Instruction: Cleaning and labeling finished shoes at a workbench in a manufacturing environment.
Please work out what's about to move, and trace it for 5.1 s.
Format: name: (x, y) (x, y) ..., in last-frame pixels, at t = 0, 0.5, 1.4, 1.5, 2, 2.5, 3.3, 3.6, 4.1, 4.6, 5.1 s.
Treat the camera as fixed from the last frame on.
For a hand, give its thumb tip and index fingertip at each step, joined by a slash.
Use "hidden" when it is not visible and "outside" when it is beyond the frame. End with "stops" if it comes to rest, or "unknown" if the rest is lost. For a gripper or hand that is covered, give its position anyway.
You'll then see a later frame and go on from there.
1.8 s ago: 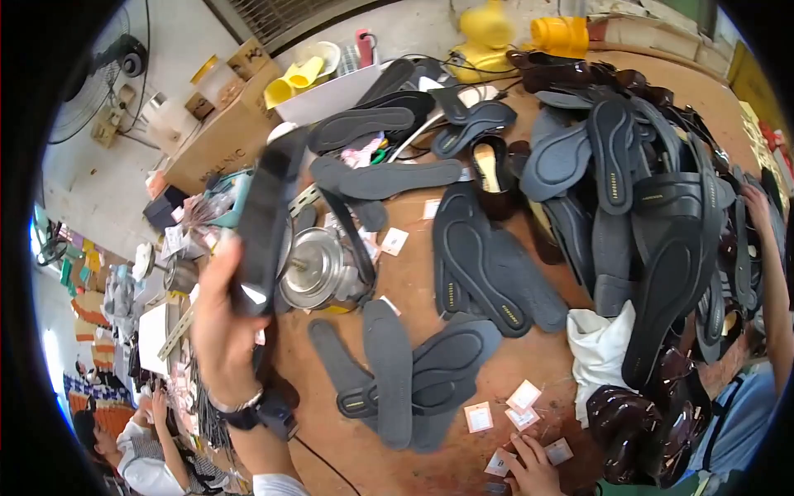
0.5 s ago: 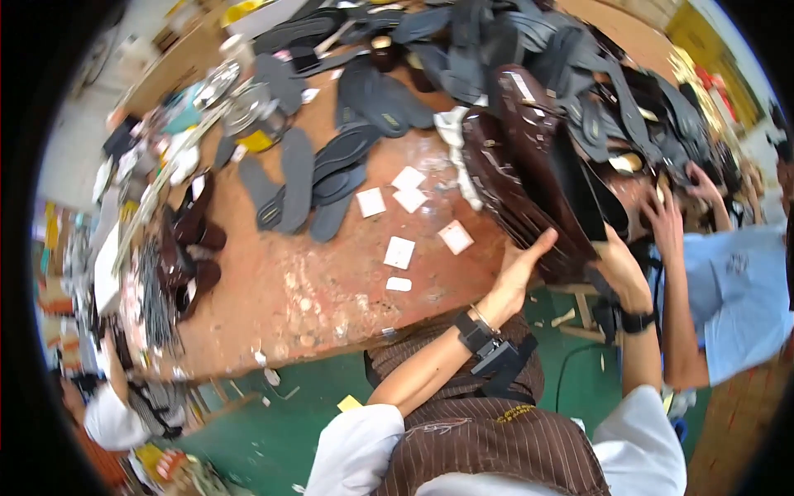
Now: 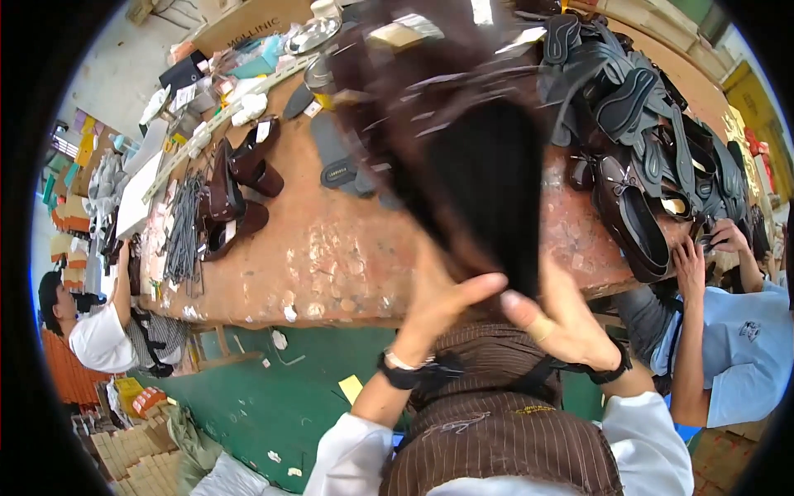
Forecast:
stack of glossy burgundy loafers: (453, 136) (315, 261) (302, 265) (300, 268) (283, 254) (390, 219) (410, 248) (414, 254) (406, 259) (415, 265) (413, 254)
white cloth: (488, 165) (406, 191) (376, 191) (376, 191) (386, 152) (605, 110) (528, 42) (514, 70) (545, 206) (386, 342) (359, 323)
grey insole: (371, 129) (371, 129) (371, 129) (371, 129) (455, 59) (547, 4) (448, 73) (524, 208) stops
left hand: (498, 288)/(446, 219) (310, 349)/(333, 316) (318, 335)/(298, 304) (317, 336)/(298, 306) (296, 329)/(297, 300) (335, 323)/(337, 257) (423, 313)/(357, 248) (459, 194)/(411, 96) (361, 200)/(332, 170) (307, 273)/(338, 257) (278, 275)/(338, 265)
right hand: (506, 303)/(522, 216) (419, 201)/(404, 172) (478, 181)/(457, 162) (435, 194)/(419, 163) (417, 113)/(408, 107) (639, 79)/(629, 59) outside outside (518, 187)/(519, 161) (397, 347)/(364, 334) (374, 324)/(348, 319)

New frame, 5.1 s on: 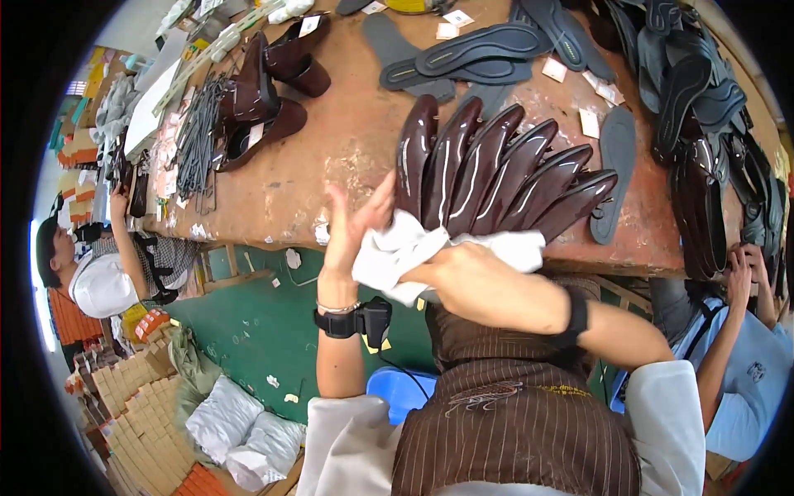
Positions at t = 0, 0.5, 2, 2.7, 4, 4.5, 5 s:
stack of glossy burgundy loafers: (486, 180) (506, 166) (500, 187) (404, 193) (458, 220) (466, 221) (411, 149)
white cloth: (422, 254) (445, 210) (516, 278) (627, 241) (480, 296) (500, 279) outside
left hand: (321, 183)/(395, 178) (355, 180)/(404, 171) (487, 255)/(452, 170) (389, 271)/(380, 235) (453, 270)/(440, 249) (479, 251)/(464, 227) (428, 252)/(416, 215)
right hand: (441, 257)/(410, 247) (424, 205)/(414, 195) (525, 278)/(517, 253) (655, 252)/(654, 217) (495, 254)/(466, 237) (539, 275)/(519, 250) outside

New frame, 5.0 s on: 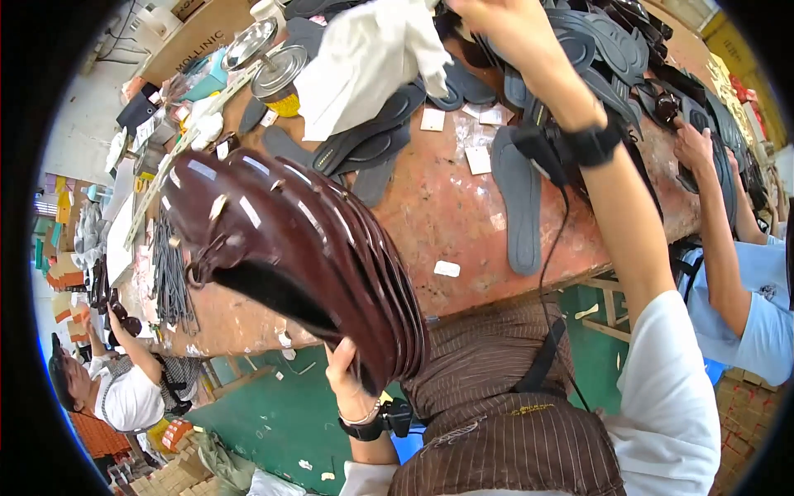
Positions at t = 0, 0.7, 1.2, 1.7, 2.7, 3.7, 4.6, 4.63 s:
stack of glossy burgundy loafers: (316, 260) (333, 252) (331, 247) (325, 237) stops
white cloth: (370, 62) (388, 87) stops
burgundy loafer with bow: hidden (310, 249) (315, 245) (307, 231) stops
small white and pink tag: (478, 159) (478, 159) (478, 159) (503, 217) hidden hidden hidden hidden
left hand: (356, 341)/(345, 308) (363, 306)/(311, 274) (328, 292)/(304, 272) (314, 300)/(281, 273) (456, 304)/(411, 251) (284, 239)/(283, 228) (273, 279)/(255, 249) (275, 281)/(253, 250)
right hand: (453, 9)/outside (489, 196)/(499, 195) (480, 168)/(491, 159) (503, 218)/(500, 203) (486, 199)/(493, 208) (287, 225)/(267, 195) (280, 269)/(277, 249) (278, 269)/(277, 250)

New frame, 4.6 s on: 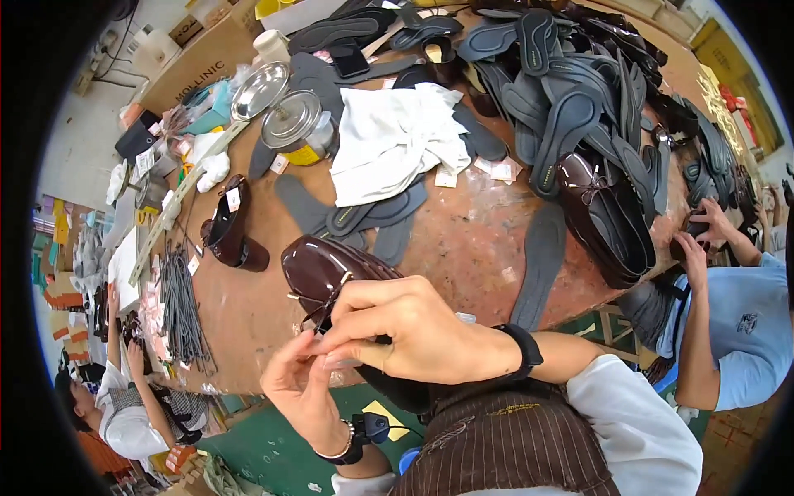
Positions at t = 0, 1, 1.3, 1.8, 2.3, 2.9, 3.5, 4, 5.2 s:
burgundy loafer with bow: (342, 300) (342, 300) (359, 325) (255, 304) (275, 309) stops
small white and pink tag: hidden hidden (345, 341) (239, 310) (261, 303) stops
small white and pink tag: (501, 171) (501, 171) hidden hidden hidden (450, 337) (463, 340) (403, 346) (359, 332)
left hand: (326, 356)/(300, 329) (338, 346)/(301, 311) (364, 352)/(350, 361) (241, 316)/(245, 310) (358, 342)/(357, 309) (354, 341)/(348, 305) (363, 328)/(351, 327) (349, 334)/(352, 333) (366, 358)/(343, 321)
right hand: (338, 356)/(336, 341) (357, 347)/(354, 338) (489, 125)/(493, 123) (484, 113)/(485, 111) (383, 349)/(385, 345) (382, 343)/(382, 338) (387, 329)/(387, 325) (406, 345)/(385, 336) (379, 358)/(384, 346)

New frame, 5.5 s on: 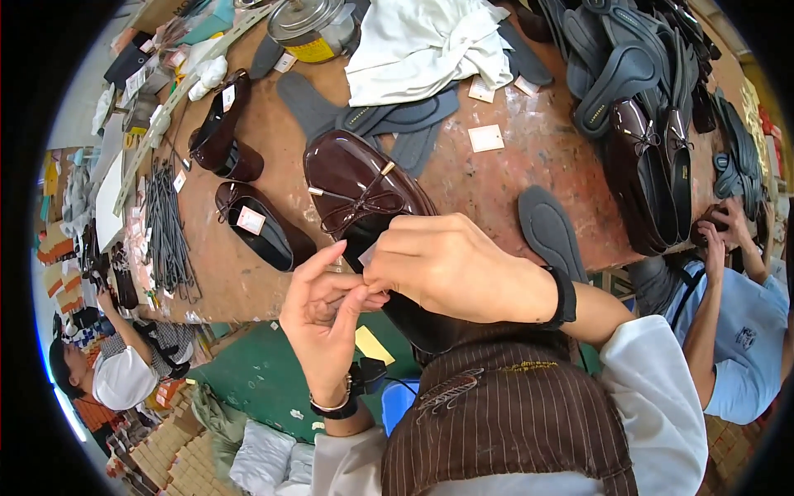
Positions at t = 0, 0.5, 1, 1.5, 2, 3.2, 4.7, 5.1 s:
grey insole: (551, 236) (569, 258) (570, 198) hidden hidden hidden hidden hidden
burgundy loafer with bow: (375, 236) (387, 237) (193, 217) (202, 235) stops
small white and pink tag: (370, 257) (386, 237) (219, 253) (233, 213) hidden hidden hidden hidden
small white and pink tag: (485, 138) (485, 138) (485, 138) (485, 138) (481, 132) hidden hidden (417, 280)
left hand: (366, 287)/(340, 239) (387, 273)/(368, 252) (189, 243)/(192, 237) (282, 215)/(280, 204) (417, 208)/(410, 177) (377, 263)/(368, 237) (378, 257)/(372, 259) (376, 261)/(380, 243)
right hand: (384, 298)/(395, 280) (551, 271)/(568, 236) (602, 194)/(611, 178) (522, 140)/(528, 132) (497, 147)/(501, 143) (412, 273)/(414, 267) (419, 265)/(417, 258) (419, 265)/(409, 256)

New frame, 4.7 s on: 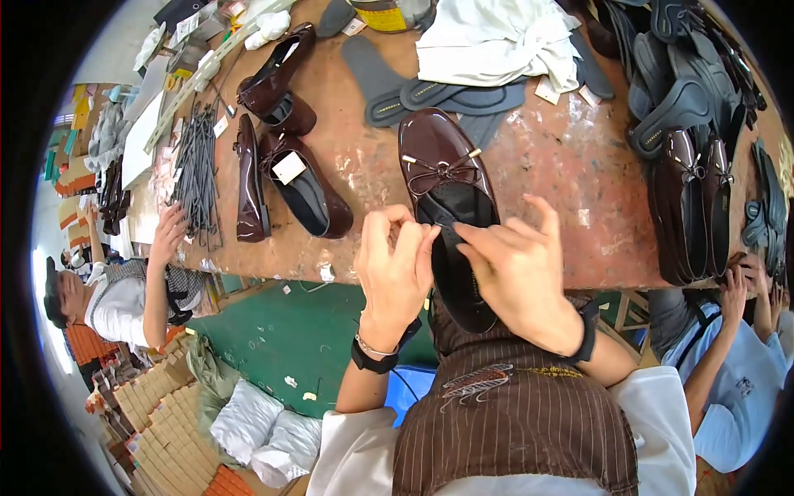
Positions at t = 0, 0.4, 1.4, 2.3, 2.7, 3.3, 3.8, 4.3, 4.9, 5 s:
stack of glossy burgundy loafers: (450, 213) (450, 213) (450, 213) (450, 213) (450, 213) (467, 225) (280, 187) (251, 178) (307, 182) (307, 182)
burgundy loafer with bow: (450, 213) (450, 213) (450, 213) (450, 213) (333, 208) (241, 180) hidden hidden hidden hidden
stack of glossy burgundy loafers: (717, 205) (717, 205) (717, 205) (717, 205) (717, 205) (717, 205) (717, 205) (717, 205) (752, 233) (755, 232)
small white and pink tag: hidden (470, 259) (451, 258) (368, 220) (342, 208) hidden hidden hidden hidden hidden
left hand: (429, 230)/(424, 231) (428, 233)/(435, 216) (423, 249)/(406, 210) (428, 237)/(385, 200) (311, 229)/(290, 226) (454, 273)/(429, 233) (275, 215)/(267, 206) (287, 175)/(246, 157) (595, 277)/(582, 187) (615, 293)/(609, 190)
right hand: (470, 246)/(469, 239) (474, 244)/(465, 233) (450, 252)/(452, 245) (466, 253)/(468, 232) (660, 216)/(664, 206) (670, 274)/(689, 263) (661, 278)/(678, 276) (712, 282)/(717, 284) (735, 297)/(732, 275) (737, 297)/(733, 273)

